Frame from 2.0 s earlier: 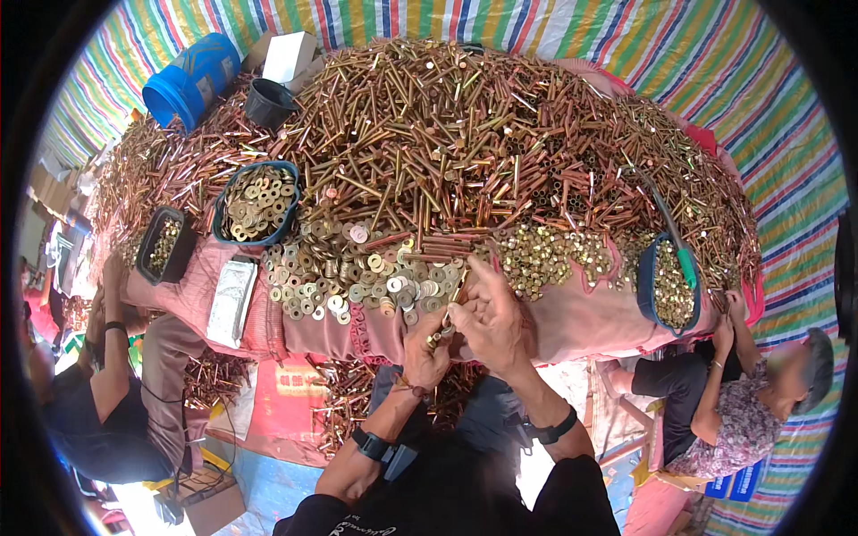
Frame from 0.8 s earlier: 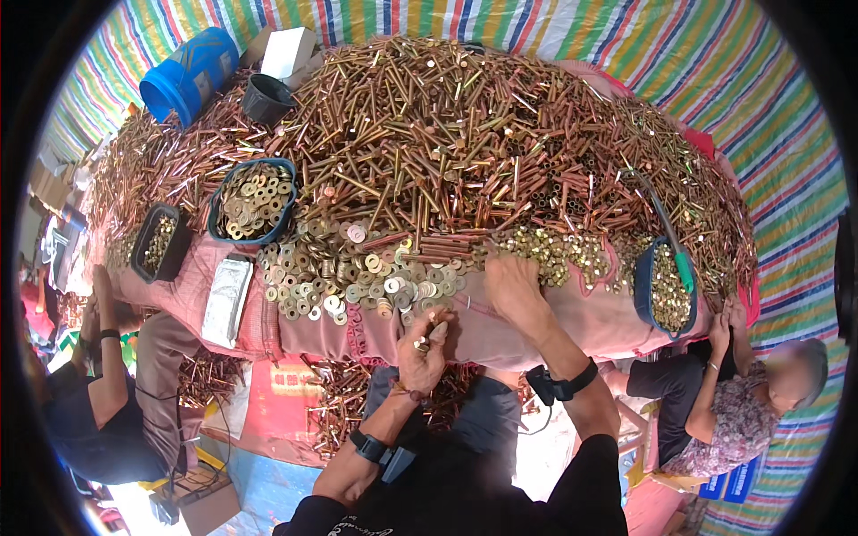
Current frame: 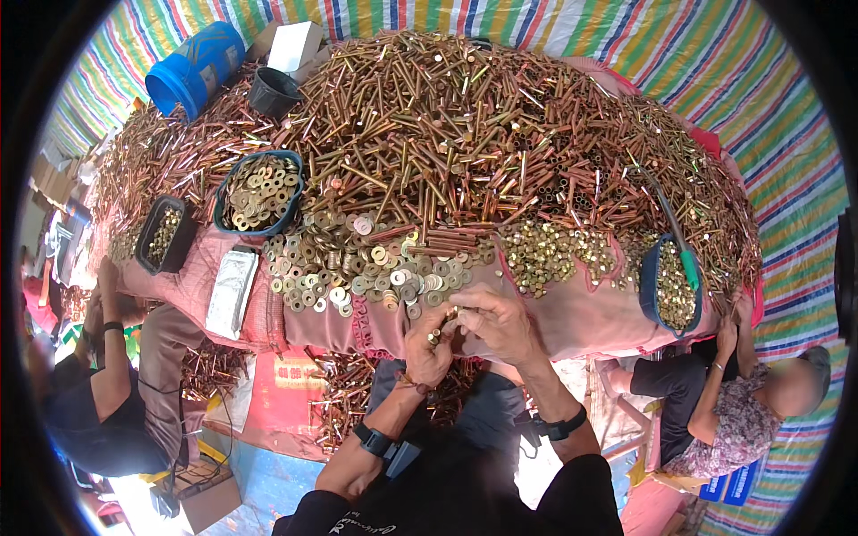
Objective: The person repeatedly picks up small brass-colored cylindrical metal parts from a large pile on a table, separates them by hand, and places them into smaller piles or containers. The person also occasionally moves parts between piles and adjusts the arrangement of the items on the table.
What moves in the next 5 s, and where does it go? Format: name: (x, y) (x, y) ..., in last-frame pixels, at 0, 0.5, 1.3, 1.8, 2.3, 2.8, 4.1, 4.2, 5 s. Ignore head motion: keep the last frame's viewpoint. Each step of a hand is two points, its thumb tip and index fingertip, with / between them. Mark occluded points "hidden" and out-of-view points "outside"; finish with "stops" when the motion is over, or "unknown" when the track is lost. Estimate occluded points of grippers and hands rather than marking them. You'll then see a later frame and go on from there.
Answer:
small bunch of brass bolts: (436, 335) (437, 333) (436, 335) (434, 337) (435, 339) (424, 333) (449, 330) stops
copper-colored metal sleeve: hidden hidden hidden hidden hidden hidden hidden (500, 262) (489, 280)
right hand: (462, 318)/(451, 300) (466, 308)/(459, 293) (449, 322)/(454, 303) (449, 323)/(456, 309) (448, 319)/(457, 306) (488, 278)/(496, 273) (495, 263)/(501, 262) (501, 244)/(506, 240) (494, 271)/(496, 271)

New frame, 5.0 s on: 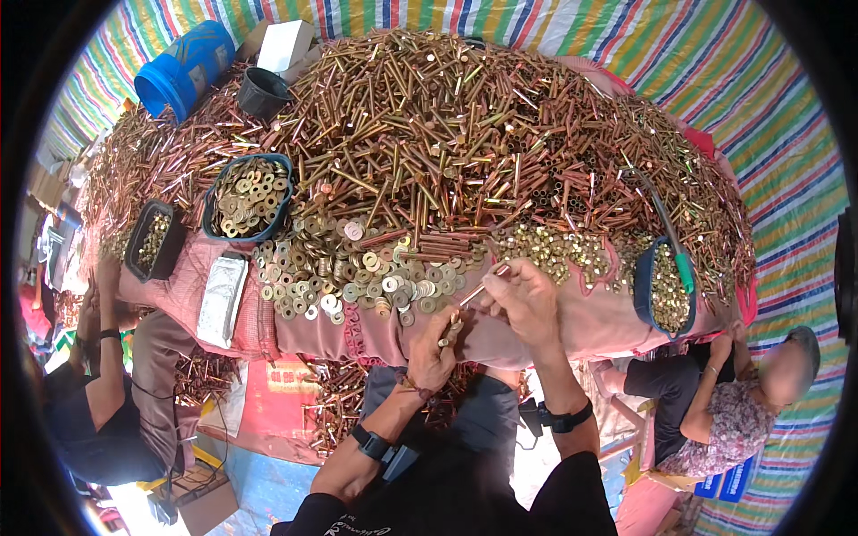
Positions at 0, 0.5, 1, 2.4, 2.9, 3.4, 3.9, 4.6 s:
copper-colored metal sleeve: (483, 287) (468, 303) (456, 317) hidden hidden hidden hidden hidden
right hand: (488, 278)/(490, 277) (460, 310)/(462, 288) (488, 256)/(492, 247) (456, 321)/(458, 308) (463, 322)/(464, 309) (453, 329)/(465, 323) (448, 327)/(465, 313) (445, 331)/(462, 319)

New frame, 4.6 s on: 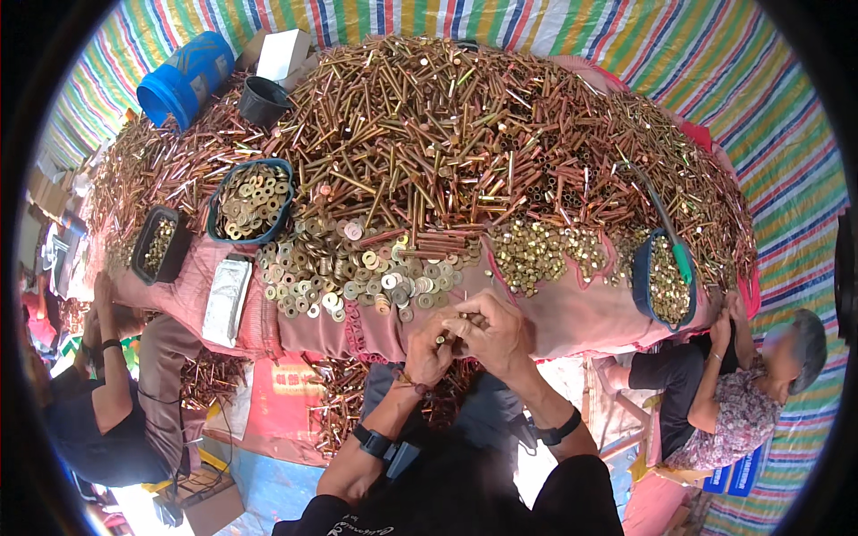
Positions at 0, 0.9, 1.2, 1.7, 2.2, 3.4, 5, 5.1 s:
small bunch of brass bolts: (442, 338) (438, 338) (419, 325) (423, 321) (423, 317) (434, 321) (434, 333) (434, 332)
left hand: (449, 332)/(461, 315) (452, 325)/(456, 309) (441, 310)/(448, 297) (442, 305)/(443, 294) (437, 304)/(439, 287) (455, 312)/(456, 307) (456, 322)/(462, 318) (455, 322)/(462, 317)
right hand: (443, 326)/(459, 314) (458, 313)/(466, 301) (458, 358)/(466, 337) outside outside (494, 447)/(503, 443) (554, 484)/(561, 486) (573, 508)/(580, 507)

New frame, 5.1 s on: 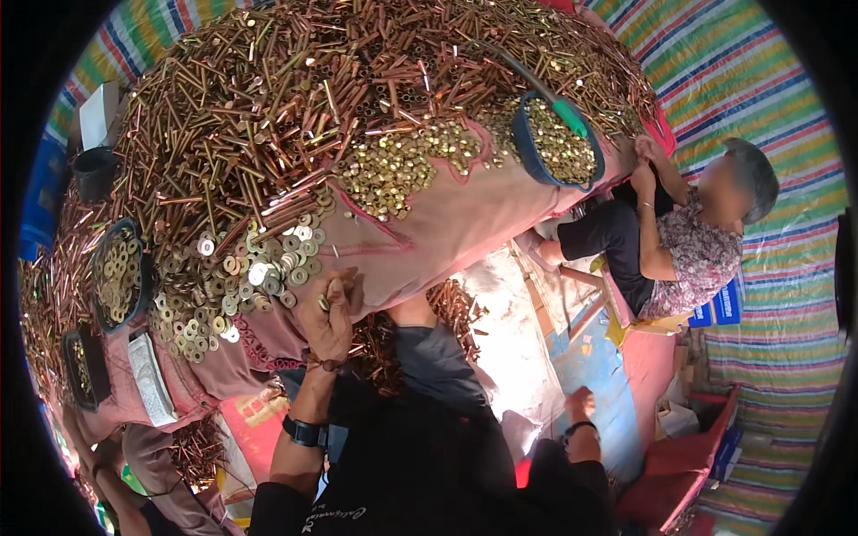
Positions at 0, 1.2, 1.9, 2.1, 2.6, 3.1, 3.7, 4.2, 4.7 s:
small bunch of brass bolts: (324, 303) (325, 297) (301, 282) (302, 270) (309, 280) (318, 284) (321, 279) (328, 280) (297, 318)
flat brass washer: hidden hidden hidden hidden hidden hidden (316, 246) (317, 274) (298, 316)
left hand: (338, 282)/(347, 273) (343, 277)/(330, 257) (307, 271)/(322, 266) (309, 262)/(324, 261) (319, 270)/(329, 262) (334, 274)/(338, 269) (334, 270)/(331, 263) (339, 271)/(336, 261) (312, 302)/(282, 282)
right hand: (572, 391)/(578, 388) (484, 401)/(485, 399) (479, 354)/(482, 341) (445, 309)/(446, 302) outside (366, 261)/(374, 280) (321, 233)/(326, 223) (317, 266)/(326, 269) (257, 234)/(253, 222)

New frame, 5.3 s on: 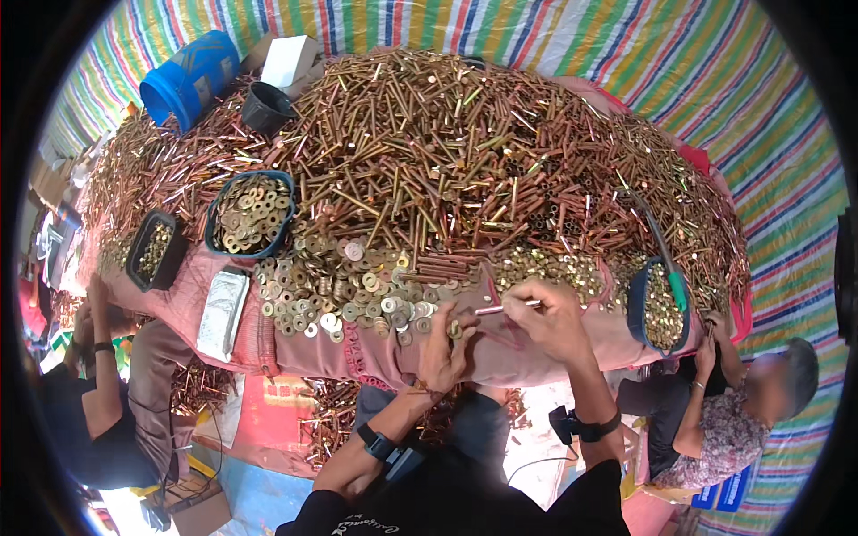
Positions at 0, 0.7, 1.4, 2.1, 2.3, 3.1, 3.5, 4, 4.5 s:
left hand: (470, 330)/(456, 301) (467, 339)/(462, 316) (465, 337)/(457, 324) (464, 338)/(463, 320) (463, 338)/(463, 318) (459, 342)/(463, 319) (460, 341)/(461, 324) (461, 341)/(461, 329) (466, 340)/(462, 332)
right hand: (506, 305)/(505, 298) (460, 334)/(456, 304) (483, 298)/(490, 292) (472, 331)/(469, 318) (470, 331)/(467, 324) (482, 341)/(473, 338) (467, 333)/(472, 320) (456, 337)/(470, 328) (459, 336)/(473, 327)

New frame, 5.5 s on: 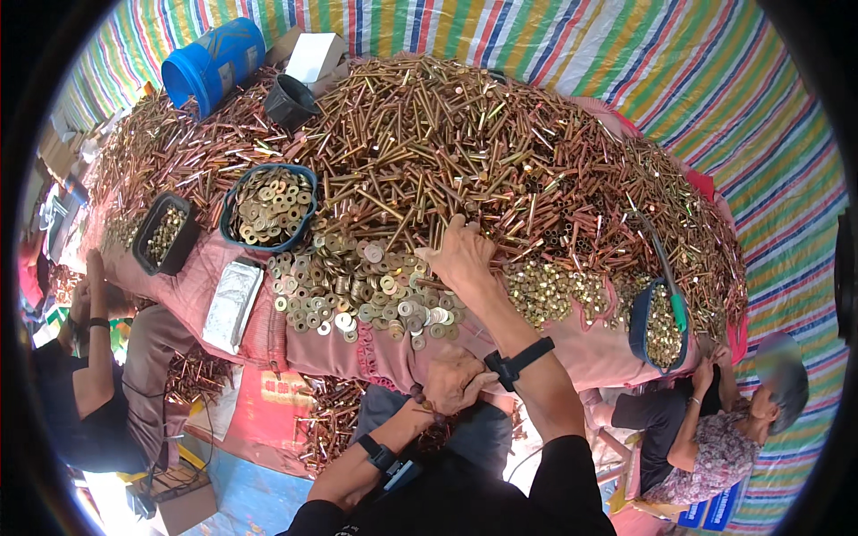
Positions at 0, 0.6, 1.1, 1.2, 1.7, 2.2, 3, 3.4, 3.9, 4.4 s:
handful of long brass bolts: hidden hidden hidden hidden (453, 236) (477, 266) (473, 328) (479, 324) (481, 328) (473, 327)
left hand: (493, 377)/(483, 374) (494, 377)/(486, 373) (494, 376)/(482, 374) (495, 377)/(483, 375) (492, 372)/(485, 369) (464, 339)/(451, 316) (478, 347)/(459, 308) (487, 337)/(475, 305) (490, 329)/(477, 306) (476, 326)/(474, 306)
right hand: (420, 251)/(462, 223) (442, 251)/(461, 228) (442, 248)/(468, 216) (441, 245)/(468, 215) (451, 243)/(470, 221) (493, 287)/(503, 263) (476, 349)/(488, 313) (493, 345)/(484, 316) (505, 296)/(486, 298) (486, 356)/(484, 344)

